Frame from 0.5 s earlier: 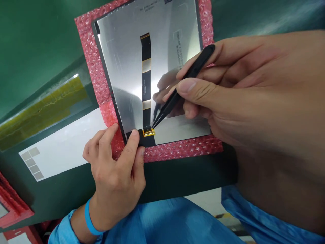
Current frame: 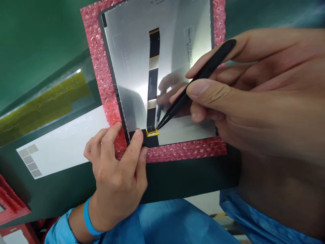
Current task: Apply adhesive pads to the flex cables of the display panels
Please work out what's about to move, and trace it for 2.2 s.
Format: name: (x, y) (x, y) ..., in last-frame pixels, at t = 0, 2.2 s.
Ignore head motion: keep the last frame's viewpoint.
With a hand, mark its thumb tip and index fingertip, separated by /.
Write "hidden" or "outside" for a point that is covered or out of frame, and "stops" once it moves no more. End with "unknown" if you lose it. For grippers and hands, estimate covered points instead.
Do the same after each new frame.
left hand: (138, 147)/(141, 133) (132, 150)/(149, 124)
right hand: (179, 91)/(184, 85) (178, 87)/(172, 89)

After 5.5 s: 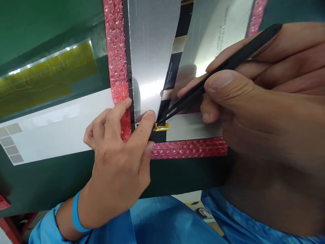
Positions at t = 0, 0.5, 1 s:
black tweezers: (216, 75) (235, 62) (196, 88)
left hand: (140, 139)/(151, 118) (136, 143)/(161, 130) (100, 150)/(102, 130)
right hand: (187, 75)/(197, 78) (219, 54)/(232, 60) (193, 78)/(206, 78)

